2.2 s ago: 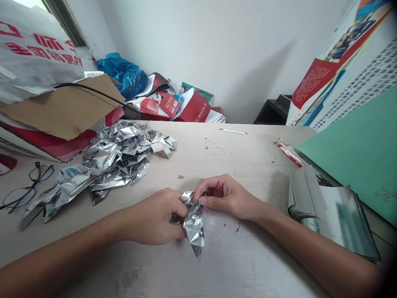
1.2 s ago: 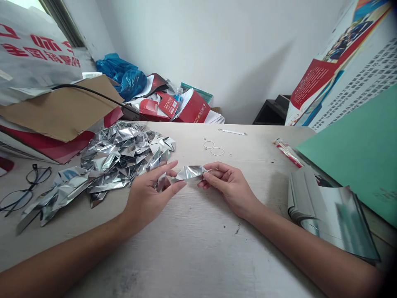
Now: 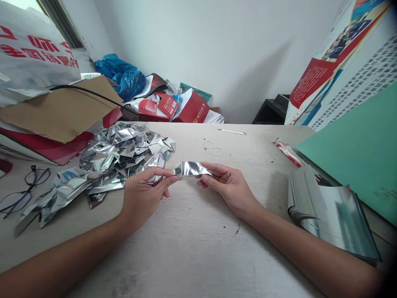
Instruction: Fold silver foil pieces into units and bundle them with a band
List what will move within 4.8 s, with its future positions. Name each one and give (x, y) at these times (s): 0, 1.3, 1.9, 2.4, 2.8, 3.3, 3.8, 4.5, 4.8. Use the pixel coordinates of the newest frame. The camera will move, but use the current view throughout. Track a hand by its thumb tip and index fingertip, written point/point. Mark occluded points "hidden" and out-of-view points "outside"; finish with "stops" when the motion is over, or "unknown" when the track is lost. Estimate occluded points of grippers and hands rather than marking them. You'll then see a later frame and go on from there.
stack of folded silver foil units: (159, 168) (177, 187) (186, 192) (185, 197) (183, 196) (190, 196) (186, 197) (184, 197) (181, 198)
folded silver foil piece: (190, 170) (197, 182) (195, 188) hidden hidden hidden hidden hidden hidden
left hand: (177, 176)/(173, 177) (190, 196)/(189, 173) (190, 209)/(201, 218) (187, 213)/(204, 221) (180, 211)/(201, 208) (189, 214)/(209, 214) (189, 214)/(209, 216) (186, 213)/(202, 218) (188, 213)/(202, 222)
right hand: (200, 177)/(197, 164) (199, 179)/(202, 171) (192, 194)/(187, 183) (197, 192)/(187, 185) (198, 195)/(183, 182) (201, 196)/(186, 180) (199, 190)/(188, 193) (196, 199)/(183, 181) (195, 200)/(182, 186)

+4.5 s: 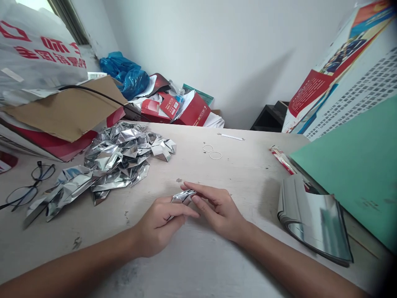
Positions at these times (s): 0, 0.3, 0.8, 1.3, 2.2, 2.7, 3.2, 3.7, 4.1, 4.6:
stack of folded silver foil units: (184, 198) (181, 199) (182, 198) (156, 176) (157, 176) (158, 177) (155, 179) (164, 184) (168, 185) (183, 189)
folded silver foil piece: (167, 147) (167, 147) (167, 147) (167, 147) (187, 174) (187, 175) (189, 175) (194, 180) (200, 178) (198, 189)
left hand: (185, 213)/(199, 218) (187, 213)/(199, 221) (187, 212)/(201, 214) (170, 186)/(178, 181) (179, 178)/(177, 172) (175, 179)/(175, 172) (176, 182)/(172, 182) (184, 190)/(184, 180) (186, 194)/(180, 192) (182, 205)/(192, 213)
right hand: (195, 200)/(183, 184) (194, 202)/(182, 188) (194, 198)/(182, 188) (183, 162)/(182, 145) (200, 182)/(195, 179) (201, 183)/(199, 181) (202, 185)/(205, 181) (202, 182)/(201, 172) (205, 179)/(204, 175) (194, 193)/(193, 190)

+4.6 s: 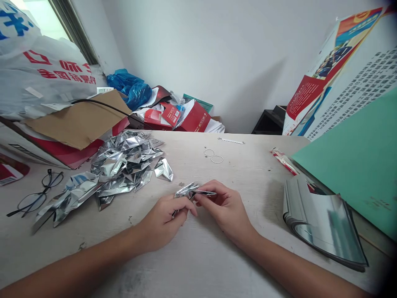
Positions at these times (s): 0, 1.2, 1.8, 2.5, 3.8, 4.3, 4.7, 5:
stack of folded silver foil units: (185, 192) (183, 192) (166, 173) (170, 179) (167, 176) (164, 171) (166, 178) (165, 176)
folded silver foil piece: (164, 170) (164, 170) (175, 182) (199, 186) (193, 184) stops
left hand: (184, 209)/(194, 216) (186, 206)/(198, 208) (174, 186)/(178, 185) (188, 199)/(189, 185) (179, 188)/(181, 187) (177, 188)/(182, 179) (175, 189)/(187, 185) (177, 188)/(183, 186)
right hand: (196, 195)/(195, 193) (199, 197)/(193, 185) (201, 192)/(197, 185) (201, 188)/(210, 164) (207, 182)/(204, 180) (206, 184)/(208, 178) (206, 185)/(207, 180) (207, 184)/(211, 176)

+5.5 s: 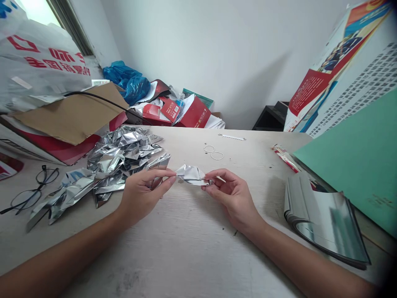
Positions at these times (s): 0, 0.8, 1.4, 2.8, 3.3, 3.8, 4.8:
stack of folded silver foil units: (158, 166) (163, 169) (163, 174) (174, 188) (181, 197) (187, 194) hidden
folded silver foil piece: (192, 175) (192, 175) (192, 177) (193, 186) (195, 188) hidden hidden
left hand: (174, 180)/(175, 176) (177, 181)/(176, 181) (179, 184)/(179, 171) (188, 196)/(192, 183) (187, 201)/(198, 203) (181, 211)/(194, 223) (150, 155)/(157, 152)
right hand: (207, 186)/(207, 177) (208, 180)/(208, 172) (206, 181)/(209, 165) (202, 181)/(202, 184) (197, 187)/(198, 189) (195, 196)/(197, 191) (201, 192)/(193, 192)

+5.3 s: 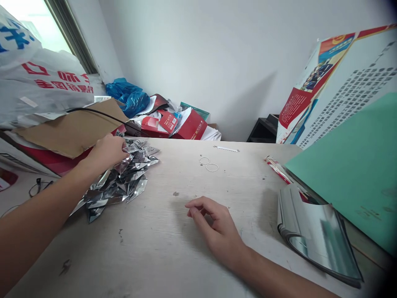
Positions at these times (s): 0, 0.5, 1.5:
left hand: (133, 147)/(125, 151) (130, 148)/(115, 148) (180, 195)/(164, 193)
right hand: (192, 209)/(185, 211) (192, 207)/(185, 208) (193, 207)/(189, 187)

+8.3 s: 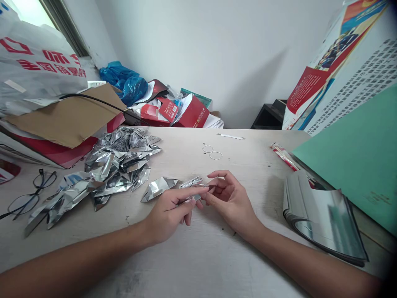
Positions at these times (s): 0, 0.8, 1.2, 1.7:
stack of folded silver foil units: (191, 184) (172, 168) (151, 157) (160, 159)
folded silver foil piece: (159, 188) (164, 182) (167, 180) (189, 167)
left hand: (195, 199)/(208, 188) (181, 187)/(193, 189) (167, 170)/(173, 163) (176, 169)/(178, 163)
right hand: (203, 191)/(208, 178) (201, 193)/(198, 182) (179, 182)/(176, 182) (202, 169)/(199, 170)

